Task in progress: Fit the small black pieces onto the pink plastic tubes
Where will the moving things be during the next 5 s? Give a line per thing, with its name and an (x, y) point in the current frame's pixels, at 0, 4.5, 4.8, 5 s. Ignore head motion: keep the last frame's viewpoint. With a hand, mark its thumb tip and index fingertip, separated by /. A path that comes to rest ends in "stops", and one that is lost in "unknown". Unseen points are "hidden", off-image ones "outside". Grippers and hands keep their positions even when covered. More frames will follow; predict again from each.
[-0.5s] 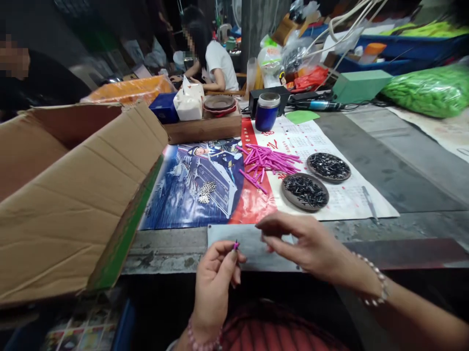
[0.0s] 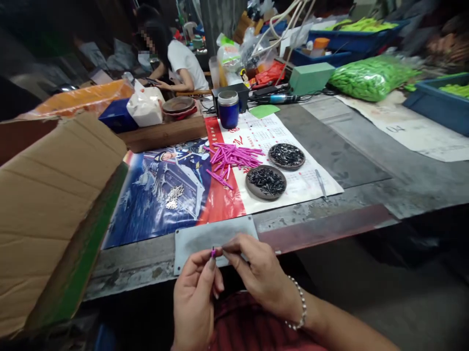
pink plastic tube: (213, 253) hidden outside (191, 329)
left hand: (216, 259)/(216, 254) outside outside (184, 348)/(190, 338)

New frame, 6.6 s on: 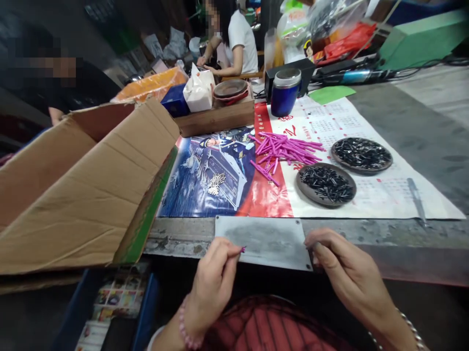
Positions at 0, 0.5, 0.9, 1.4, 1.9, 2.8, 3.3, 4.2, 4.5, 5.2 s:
pink plastic tube: (242, 251) (264, 260) (271, 274) (269, 274) (269, 264) hidden hidden hidden hidden (292, 268)
left hand: (235, 254)/(244, 256) (253, 261)/(257, 272) (267, 284)/(271, 289) (263, 281)/(268, 287) (261, 269)/(266, 275) (251, 238)/(261, 245) (255, 236)/(264, 242) (254, 259)/(250, 248) (267, 268)/(258, 254) (283, 278)/(281, 272)
right hand: (315, 244)/(309, 251) (284, 262)/(281, 271) (279, 268)/(289, 286) (274, 264)/(284, 284) (275, 257)/(290, 278) (319, 245)/(317, 251) (310, 249)/(309, 252) (264, 246)/(263, 259) (283, 247)/(283, 264) (300, 254)/(292, 249)

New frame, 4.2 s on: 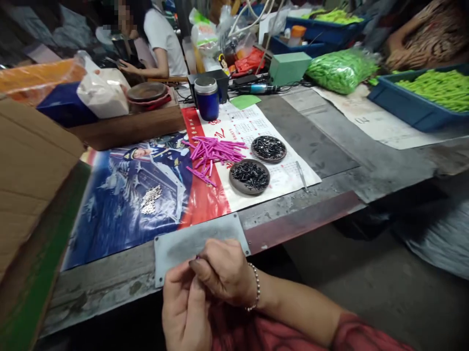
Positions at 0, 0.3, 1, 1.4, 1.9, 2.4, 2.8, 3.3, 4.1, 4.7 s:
pink plastic tube: hidden hidden (226, 271) (220, 273) (212, 276) (206, 278) (209, 281) (212, 277) (194, 288) (188, 289)
left hand: (195, 278)/(192, 266) (209, 280)/(200, 269) (221, 284)/(221, 278) (207, 288)/(214, 281) (201, 288)/(208, 285) (206, 286)/(206, 268) (206, 291)/(212, 281) (208, 290)/(215, 280) (193, 290)/(200, 278) (188, 299)/(190, 279)
right hand: (194, 264)/(201, 274) (208, 259)/(218, 271) (227, 256)/(220, 255) (212, 271)/(212, 284) (204, 272)/(206, 281) (232, 243)/(225, 263) (211, 266)/(217, 277) (213, 265)/(221, 277) (199, 275)/(201, 287) (212, 254)/(210, 273)

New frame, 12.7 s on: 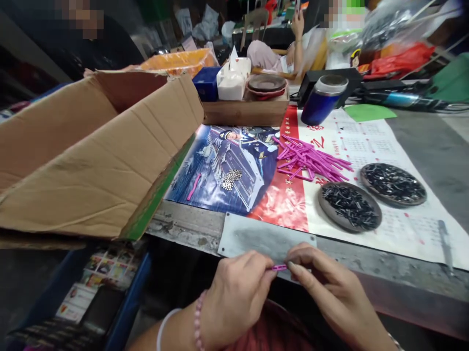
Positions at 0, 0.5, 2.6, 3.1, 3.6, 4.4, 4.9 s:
pink plastic tube: (277, 268) (279, 271) hidden (227, 274) (257, 318) outside outside
right hand: (292, 263)/(290, 272) (287, 275)/(283, 280) (251, 199)/(252, 205) (233, 181)/(238, 178) (243, 184)/(247, 188) (247, 241)/(247, 228) (266, 347)/(263, 324)

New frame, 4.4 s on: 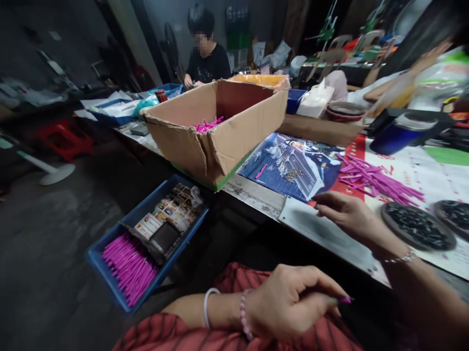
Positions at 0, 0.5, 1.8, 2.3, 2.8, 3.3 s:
pink plastic tube: (343, 300) outside hidden outside (403, 346) (387, 268)
left hand: (340, 301)/(349, 298) outside unknown
right hand: (314, 206)/(310, 202) (322, 271)/(316, 265) unknown

